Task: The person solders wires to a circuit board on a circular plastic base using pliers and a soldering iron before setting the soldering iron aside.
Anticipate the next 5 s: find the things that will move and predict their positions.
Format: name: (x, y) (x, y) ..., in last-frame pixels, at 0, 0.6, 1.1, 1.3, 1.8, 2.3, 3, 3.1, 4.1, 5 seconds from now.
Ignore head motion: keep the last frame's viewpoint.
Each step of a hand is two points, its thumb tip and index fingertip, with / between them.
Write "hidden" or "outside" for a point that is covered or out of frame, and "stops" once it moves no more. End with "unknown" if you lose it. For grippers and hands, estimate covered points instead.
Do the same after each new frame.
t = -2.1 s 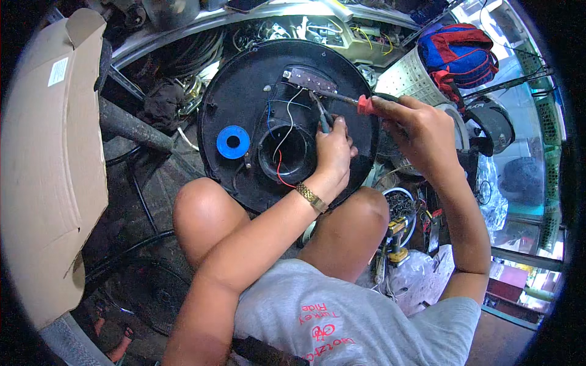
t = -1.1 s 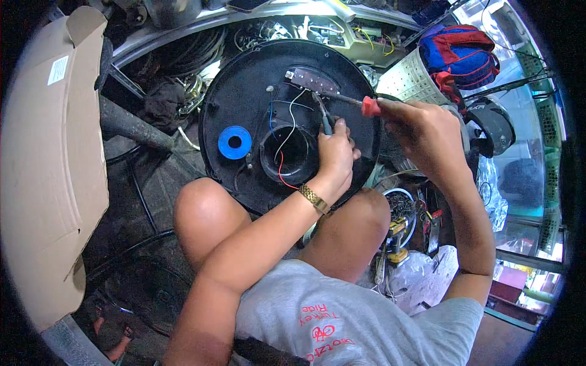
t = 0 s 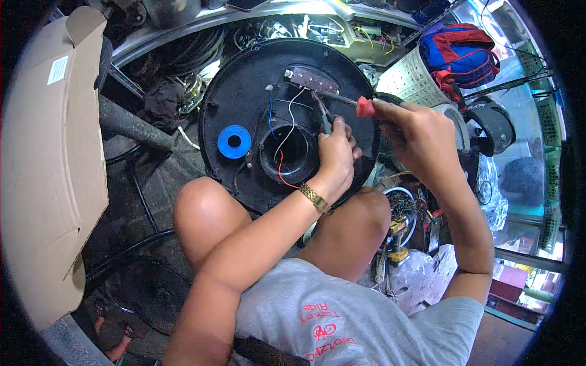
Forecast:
red-handled soldering iron: (363, 107) (358, 112) (387, 111) (387, 108) (369, 114) (373, 110) (387, 99) (387, 100) (421, 102) (375, 101)
grey-handled pliers: (324, 114) (326, 129) (338, 135) (340, 137) (330, 132) (325, 116) (344, 123) (347, 123) (381, 110) (336, 133)
left hand: (340, 115)/(343, 126) (340, 128)/(341, 137) (360, 150)/(352, 134) (361, 152)/(351, 132) (352, 151)/(339, 125) (348, 141)/(339, 114) (334, 124)/(341, 113) (328, 118)/(337, 110) (336, 118)/(334, 123) (271, 108)/(270, 98)
right hand: (389, 126)/(378, 105) (390, 123)/(375, 105) (405, 131)/(401, 108) (402, 131)/(399, 108) (387, 135)/(383, 116) (388, 129)/(389, 112) (359, 134)/(368, 121) (360, 134)/(368, 121) (389, 125)/(402, 122) (354, 130)/(371, 120)

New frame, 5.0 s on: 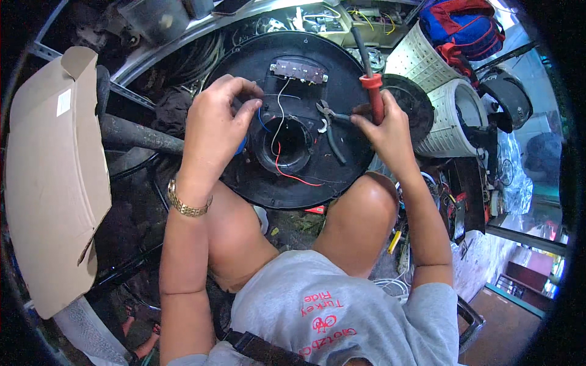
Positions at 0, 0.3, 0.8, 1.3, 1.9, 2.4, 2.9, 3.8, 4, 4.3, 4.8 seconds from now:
red-handled soldering iron: (371, 82) (392, 82) (358, 96) (353, 90) (354, 86) (354, 79) (386, 60) (363, 87) (364, 86) (361, 87) (356, 83)
thin black wire: hidden hidden (323, 128) (321, 121) (320, 116) (323, 115) (286, 81) (295, 81) stops
left hand: (258, 104)/(257, 95) (323, 174)/(324, 162) (319, 128)/(320, 131) (314, 123)/(310, 122) (313, 117)/(309, 117) (315, 120)/(312, 118) (281, 82)/(276, 80) (289, 84)/(282, 82) stops
right hand: (353, 115)/(371, 103) (369, 105)/(369, 105) (334, 130)/(328, 115) (331, 124)/(331, 115) (330, 117)/(327, 105) (328, 111)/(329, 106) (401, 86)/(405, 69) (391, 106)/(382, 83) (389, 106)/(382, 84) (386, 105)/(380, 83) (386, 98)/(376, 80)

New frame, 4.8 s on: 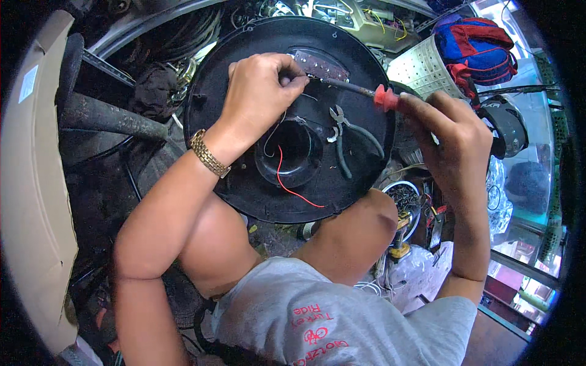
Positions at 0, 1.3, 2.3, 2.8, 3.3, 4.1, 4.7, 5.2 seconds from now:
left hand: (302, 80)/(294, 74) (303, 80)/(295, 74) (304, 79)/(295, 73) (305, 79)/(296, 75) (308, 82)/(299, 77) (309, 82)/(300, 77) (310, 81)/(303, 78) (313, 83)/(306, 76)

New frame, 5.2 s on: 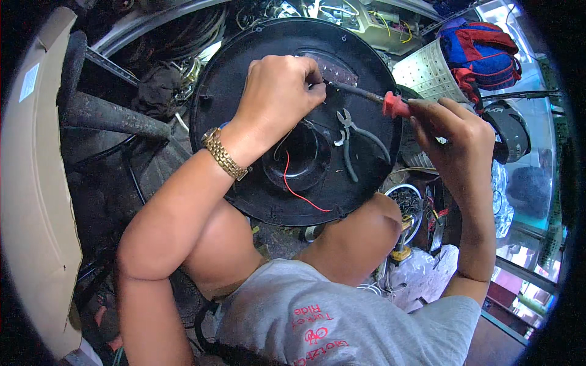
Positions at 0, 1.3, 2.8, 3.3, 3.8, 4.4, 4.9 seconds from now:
red-handled soldering iron: (393, 105) (440, 82) (445, 92) (458, 92) (433, 82) stops
thin black wire: (325, 83) (326, 84) (327, 86) (310, 89) (314, 86) stops
left hand: (321, 86)/(314, 79) (320, 86)/(312, 78) (320, 87)/(311, 77) (304, 65)/(297, 52) (313, 89)/(302, 68) (311, 89)/(300, 68) (303, 93)/(300, 80)
right hand: (419, 125)/(416, 106) (451, 105)/(435, 94) (452, 118)/(441, 105) (464, 116)/(447, 105) (433, 98)/(421, 102) stops

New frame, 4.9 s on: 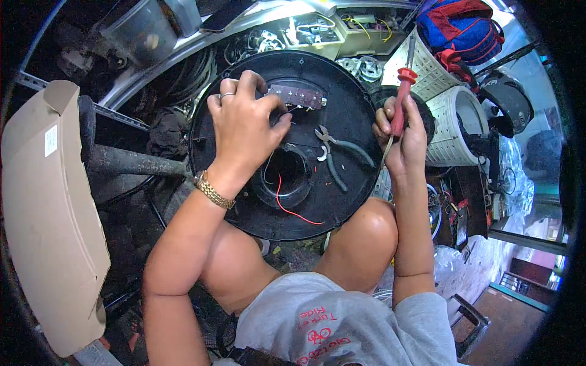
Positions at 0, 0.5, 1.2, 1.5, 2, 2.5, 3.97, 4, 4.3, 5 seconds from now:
red-handled soldering iron: (407, 76) (406, 74) (426, 96) (414, 127) (390, 128) (371, 122) stops
short piece of solder wire: (273, 126) (273, 126) (273, 126) (278, 126) (263, 108) (278, 105) (289, 105) stops
left hand: (283, 119)/(277, 108) (285, 117)/(278, 113) (216, 126)/(218, 117) (259, 134)/(260, 122) (253, 121)/(251, 111) (275, 111)/(271, 102) (285, 110)/(281, 102) stops
right hand: (408, 95)/(397, 98) (406, 94)/(396, 94) (435, 118)/(431, 105) (423, 146)/(428, 131) (404, 143)/(406, 126) (387, 137)/(383, 119) (386, 132)/(383, 116) stops

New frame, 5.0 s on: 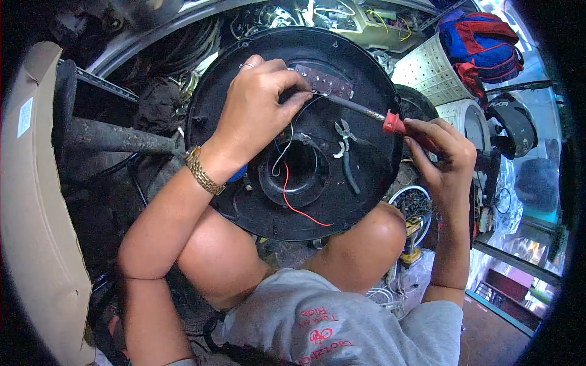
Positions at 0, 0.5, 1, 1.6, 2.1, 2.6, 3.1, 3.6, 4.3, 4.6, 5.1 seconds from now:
red-handled soldering iron: (393, 123) (391, 124) (392, 128) (389, 127) (389, 130) (464, 117) (455, 121) (459, 125) (457, 124) (456, 124) (447, 114)
short piece of solder wire: (314, 92) (313, 93) (312, 95) (308, 90) (292, 86) (306, 111) (310, 115) (310, 115) (303, 115) (298, 108) (288, 96)
left hand: (303, 96)/(299, 88) (301, 97)/(298, 89) (301, 97)/(297, 90) (293, 93)/(290, 86) (277, 92)/(272, 86) (286, 116)/(280, 107) (295, 115)/(290, 107) (299, 114)/(291, 109) (296, 113)/(289, 110) (297, 116)/(288, 109) (270, 100)/(266, 89)
right hand: (408, 140)/(409, 123) (407, 140)/(406, 124) (407, 142)/(406, 125) (405, 142)/(405, 125) (406, 148)/(407, 131) (459, 135)/(445, 120) (451, 138)/(435, 121) (452, 142)/(441, 123) (452, 141)/(436, 123) (450, 141)/(436, 122) (445, 128)/(433, 117)

